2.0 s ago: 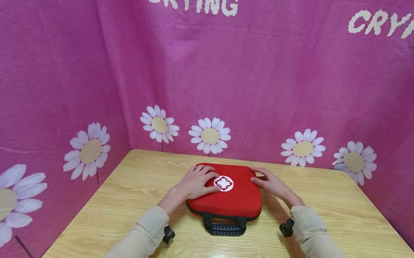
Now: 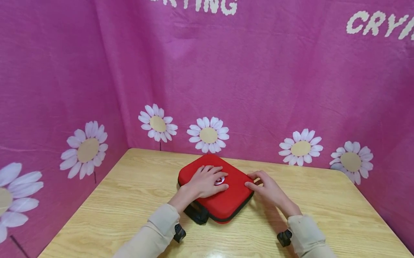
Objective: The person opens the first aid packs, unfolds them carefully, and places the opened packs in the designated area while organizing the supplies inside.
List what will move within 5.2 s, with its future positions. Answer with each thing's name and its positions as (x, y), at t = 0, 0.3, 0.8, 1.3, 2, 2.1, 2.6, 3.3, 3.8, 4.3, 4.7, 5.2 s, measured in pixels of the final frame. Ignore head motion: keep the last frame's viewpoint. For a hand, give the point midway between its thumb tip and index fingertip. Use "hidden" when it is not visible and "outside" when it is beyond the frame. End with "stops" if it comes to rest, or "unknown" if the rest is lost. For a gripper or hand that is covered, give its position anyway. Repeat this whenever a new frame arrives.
red zippered first aid case: (216, 187) (216, 186) (216, 187) (216, 187) (216, 187) (216, 187) (216, 187) (216, 187) (214, 186) (217, 184) (218, 182) (217, 178)
right hand: (248, 178) (252, 177) (255, 187) (258, 186) (259, 193) (258, 195) (252, 202) (247, 208) (250, 198) (255, 189) stops

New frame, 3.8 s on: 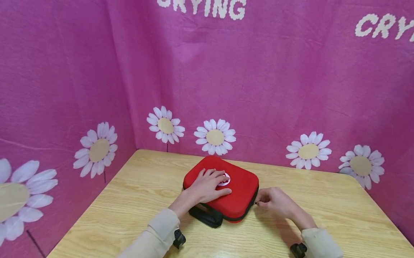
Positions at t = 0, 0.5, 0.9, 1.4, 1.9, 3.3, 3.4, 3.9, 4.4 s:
red zippered first aid case: (221, 188) (223, 185) (224, 184) (224, 180) (223, 177) (221, 181) stops
right hand: (257, 201) (262, 191) (262, 190) (262, 194) (255, 195) (254, 194) (256, 193) (257, 190) (256, 194)

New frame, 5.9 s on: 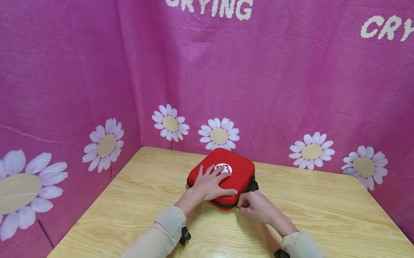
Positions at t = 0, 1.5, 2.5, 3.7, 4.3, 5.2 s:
red zippered first aid case: (222, 178) (226, 176) (227, 174) stops
right hand: (242, 206) (258, 199) (247, 199) (258, 196) (254, 200) (251, 200)

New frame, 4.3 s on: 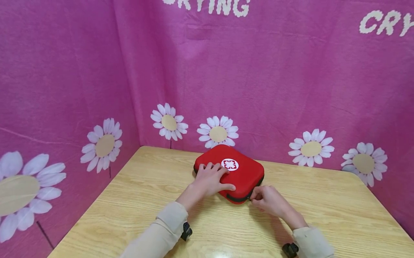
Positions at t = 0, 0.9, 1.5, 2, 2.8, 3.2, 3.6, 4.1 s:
left hand: (233, 178) (236, 175) (239, 172) (235, 172) (217, 169) (219, 172) (222, 177) (216, 167)
right hand: (253, 198) (250, 199) (245, 196) (246, 190) (250, 176) (253, 173) (255, 169) (252, 171)

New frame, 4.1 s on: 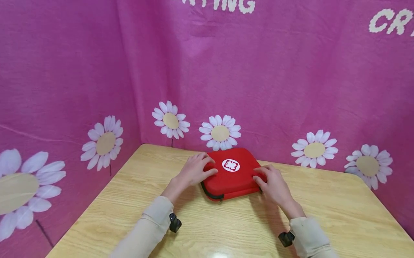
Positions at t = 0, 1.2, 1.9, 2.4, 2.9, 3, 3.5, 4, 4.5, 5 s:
left hand: (218, 167) (215, 174) (214, 165) (214, 170) (214, 173) (213, 172) (195, 174) (198, 181) (202, 181) (202, 181)
right hand: (254, 172) (252, 170) (248, 173) (248, 170) (246, 167) (247, 167) (221, 174) (204, 182) stops

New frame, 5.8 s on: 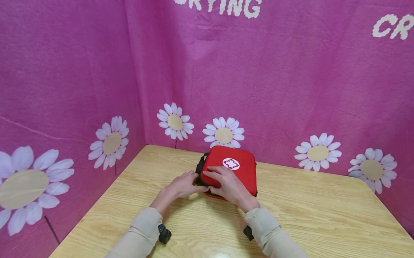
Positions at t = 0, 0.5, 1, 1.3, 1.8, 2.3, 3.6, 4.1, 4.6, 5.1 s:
red zippered first aid case: (229, 173) (232, 171) (235, 171) (241, 172) (248, 173) (247, 176) (238, 180) stops
left hand: (207, 182) (209, 179) (209, 179) (209, 179) (206, 178) (201, 177) (190, 178) (190, 168) stops
right hand: (209, 179) (218, 168) (242, 157) (263, 153) (288, 159) (296, 171) (292, 204) (284, 190) (257, 181) (237, 178)

